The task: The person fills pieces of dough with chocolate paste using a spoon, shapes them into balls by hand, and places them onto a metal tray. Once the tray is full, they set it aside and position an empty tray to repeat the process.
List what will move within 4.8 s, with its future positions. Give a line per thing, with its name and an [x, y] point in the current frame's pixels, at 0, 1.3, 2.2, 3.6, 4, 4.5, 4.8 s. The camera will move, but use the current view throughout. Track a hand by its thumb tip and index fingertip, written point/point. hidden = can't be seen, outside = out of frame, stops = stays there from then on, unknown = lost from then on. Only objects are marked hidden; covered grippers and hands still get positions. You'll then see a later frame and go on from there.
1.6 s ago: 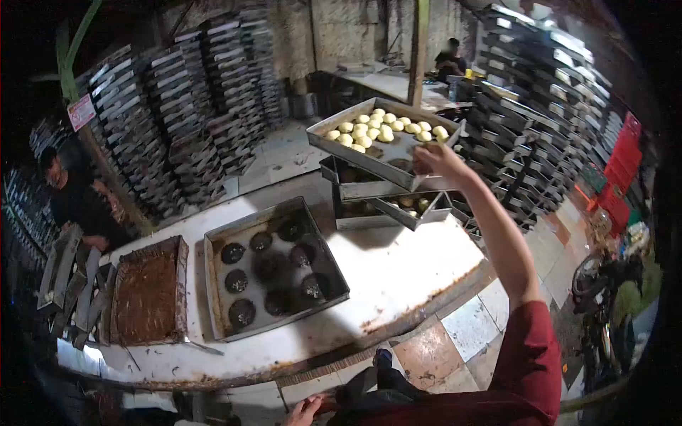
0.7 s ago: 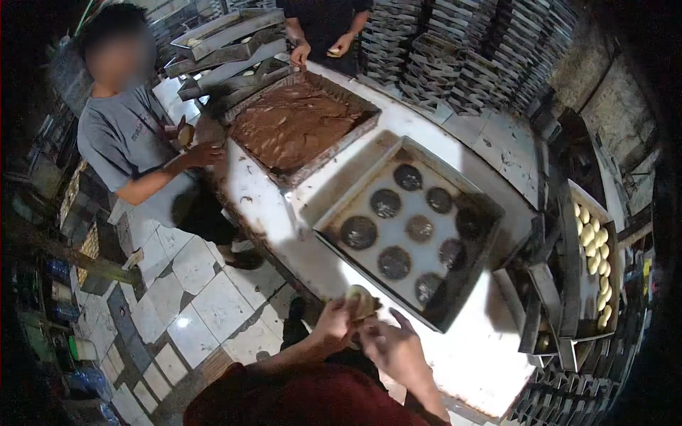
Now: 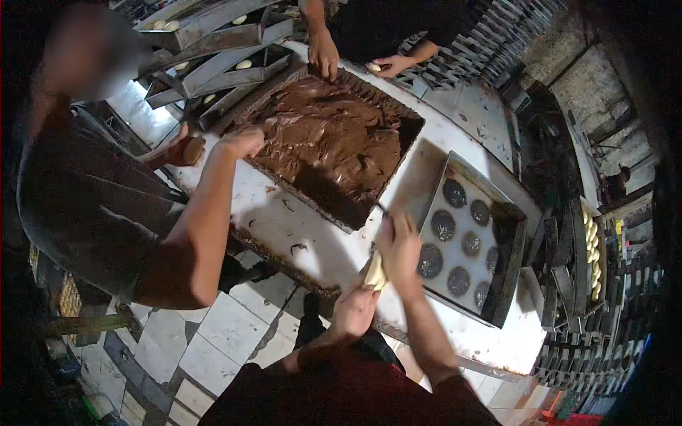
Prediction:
metal spoon: [379, 208] [370, 235] [373, 247] stops
pale dough ball: [374, 273] [348, 306] [386, 425] outside [449, 400] [448, 368] [478, 367]
left hand: [366, 285]/[370, 265] [339, 310]/[358, 275] [381, 424]/[387, 415] [457, 424]/[457, 418] [458, 406]/[464, 396] [459, 361]/[461, 358] [488, 371]/[491, 365]
right hand: [389, 222]/[389, 221] [387, 272]/[379, 269] outside outside [440, 410]/[450, 403] [434, 385]/[446, 380] [477, 385]/[481, 380]

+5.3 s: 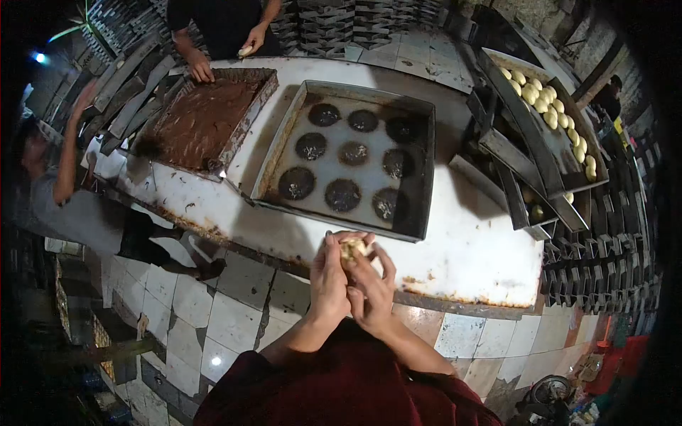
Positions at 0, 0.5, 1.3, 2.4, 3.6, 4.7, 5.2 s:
metal spoon: [234, 187] [234, 187] [234, 187] [222, 171] [226, 175] [235, 187] [235, 187]
pale dough ball: [353, 250] [336, 184] [343, 193] stops
pale dough ball: hidden hidden [553, 120] [199, 250] [147, 185] [292, 305] [248, 342]
left hand: [334, 244]/[356, 243] [286, 241]/[315, 223] [379, 277]/[392, 274] [183, 247]/[199, 241] [136, 194]/[144, 181] [282, 312]/[289, 289] [232, 328]/[247, 322]
right hand: [350, 277]/[357, 260] [340, 181]/[343, 164] [549, 135]/[553, 131] [214, 190]/[220, 178] [223, 189]/[211, 172] [313, 318]/[306, 310] [258, 365]/[255, 364]

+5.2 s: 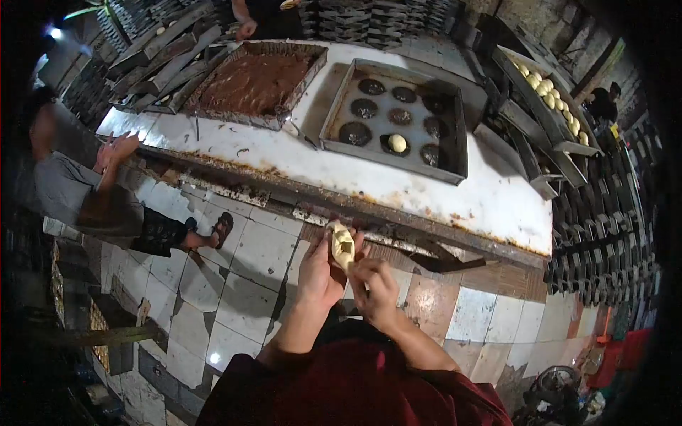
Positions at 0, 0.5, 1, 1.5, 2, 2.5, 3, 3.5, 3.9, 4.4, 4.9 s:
pale dough ball: [342, 245] [411, 271] [469, 257] [416, 188] [413, 169] [490, 218] [504, 229] [457, 159] [447, 149] [438, 142] [434, 153]
left hand: [324, 232]/[340, 225] [407, 261]/[417, 247] [466, 236]/[458, 217] [410, 180]/[412, 179] [412, 160]/[411, 157] [482, 215]/[486, 208] [506, 233]/[506, 221] [463, 160]/[464, 148] [449, 132]/[453, 129] [453, 164]/[459, 166] [455, 160]/[461, 166]
right hand: [347, 277]/[354, 265] [414, 291]/[426, 276] [475, 261]/[485, 246] [418, 206]/[423, 192] [408, 192]/[415, 177] [488, 233]/[495, 223] [508, 230]/[513, 223] [466, 166]/[468, 160] [448, 147]/[456, 134] [433, 150]/[440, 135] [452, 131]/[456, 132]

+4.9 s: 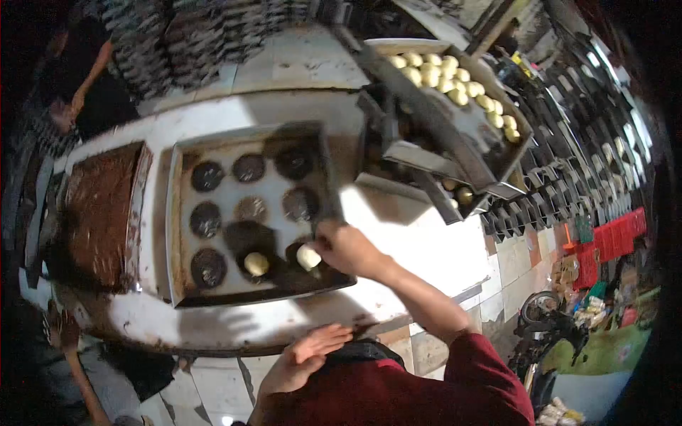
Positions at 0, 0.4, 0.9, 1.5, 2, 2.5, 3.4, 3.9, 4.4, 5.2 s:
metal spoon: [155, 297] [155, 297] [155, 297] [155, 297] [133, 287] [112, 274] [154, 301] stops
pale dough ball: hidden [463, 96] [418, 210] [170, 363] [156, 320] [133, 303] [157, 341] [213, 364] [248, 395] [282, 402]
left hand: [323, 353]/[338, 324] [355, 370]/[363, 353] [339, 399]/[348, 357] [150, 382]/[142, 364] [116, 346]/[117, 325] [98, 322]/[102, 310] [117, 361]/[113, 333] [209, 402]/[190, 382] outside outside
right hand: [316, 243]/[323, 237] [463, 93]/[467, 92] [447, 261]/[463, 250] [137, 304]/[135, 287] [105, 231]/[101, 226] [101, 289]/[102, 283] [109, 332]/[121, 338] [206, 404]/[199, 394] outside/[246, 422] outside

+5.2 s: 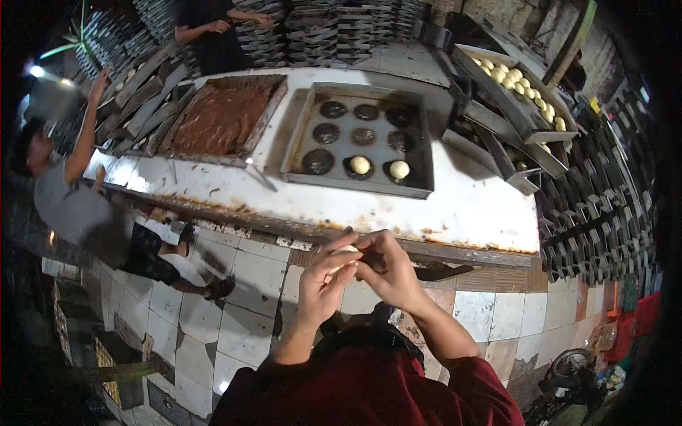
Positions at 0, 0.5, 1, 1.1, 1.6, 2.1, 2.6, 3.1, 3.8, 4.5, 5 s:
metal spoon: [259, 174] [259, 174] [259, 174] [259, 174] [259, 174] [259, 174] [259, 174] [259, 174] [248, 159] [238, 139] [252, 155]
pale dough ball: [345, 257] [431, 226] [410, 199] [403, 173] [402, 152] [400, 136] stops
pale dough ball: hidden hidden hidden hidden hidden hidden [545, 115] [394, 228] [244, 191] [219, 161] [184, 148]
left hand: [353, 268]/[358, 254] [470, 227]/[475, 214] [422, 167]/[422, 166] [400, 143]/[407, 145] [377, 144]/[392, 149] [399, 152]/[400, 151] [400, 226]/[396, 220] [388, 224]/[393, 217] [248, 200]/[242, 192] [206, 168]/[217, 160] [176, 152]/[178, 146]
right hand: [354, 264]/[359, 249] [468, 222]/[467, 214] [430, 177]/[436, 164] [414, 171]/[416, 151] [390, 141]/[397, 127] [417, 98]/[418, 82] [547, 105]/[547, 106] [428, 232]/[425, 226] [249, 169]/[247, 158] [235, 134]/[231, 130] [250, 161]/[244, 148]

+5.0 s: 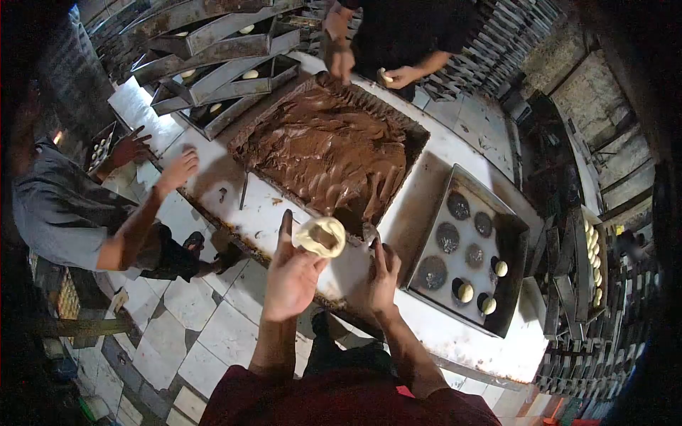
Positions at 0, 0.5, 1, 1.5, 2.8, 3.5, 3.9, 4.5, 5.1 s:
metal spoon: [371, 235] [373, 259] stops
pale dough ball: [320, 236] [381, 317] [475, 383] [473, 419] [528, 397] [514, 333] [535, 262] [528, 271] [522, 280]
left hand: [313, 250]/[298, 212] [369, 302]/[373, 277] [472, 376]/[472, 361] [465, 409]/[469, 399] [525, 392]/[530, 384] [511, 328]/[511, 323] [511, 308]/[511, 304] [515, 346]/[510, 324] [483, 379]/[479, 366]
right hand: [381, 261]/[381, 243] [385, 323]/[383, 308] [479, 388]/[484, 378] [472, 423]/[479, 417] [520, 403]/[524, 397] [520, 326]/[523, 321] [532, 258]/[534, 253] [481, 253]/[485, 239] [589, 250]/[588, 246]

